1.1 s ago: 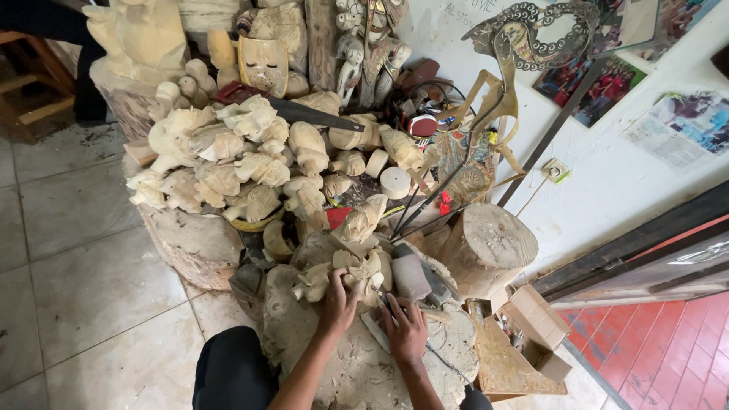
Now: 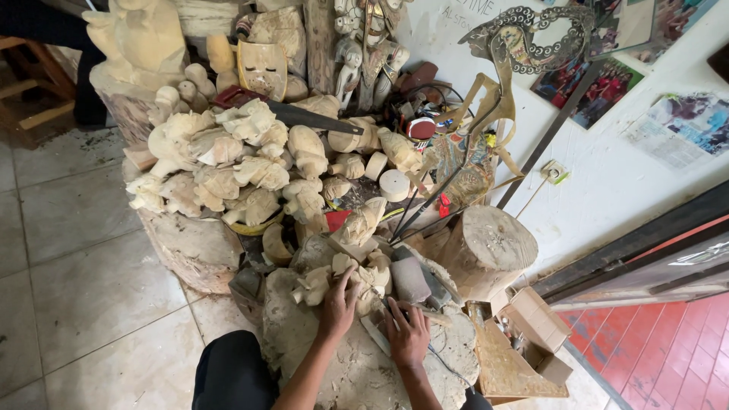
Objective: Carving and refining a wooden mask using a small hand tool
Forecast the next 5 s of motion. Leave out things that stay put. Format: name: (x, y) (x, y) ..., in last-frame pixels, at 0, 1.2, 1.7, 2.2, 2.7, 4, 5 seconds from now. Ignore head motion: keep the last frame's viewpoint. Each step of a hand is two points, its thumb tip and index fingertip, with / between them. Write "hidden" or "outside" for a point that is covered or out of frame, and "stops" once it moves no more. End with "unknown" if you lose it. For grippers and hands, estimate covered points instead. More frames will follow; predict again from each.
left hand: (359, 286)/(355, 267) (358, 286)/(348, 271) (357, 287)/(340, 267) (359, 290)/(350, 273) (352, 283)/(352, 278) (349, 282)/(345, 272) (351, 282)/(345, 272)
right hand: (386, 310)/(390, 297) (388, 307)/(393, 288) (389, 301)/(399, 280) (392, 315)/(403, 291) (389, 311)/(402, 295) (389, 318)/(397, 303) (391, 322)/(399, 304)

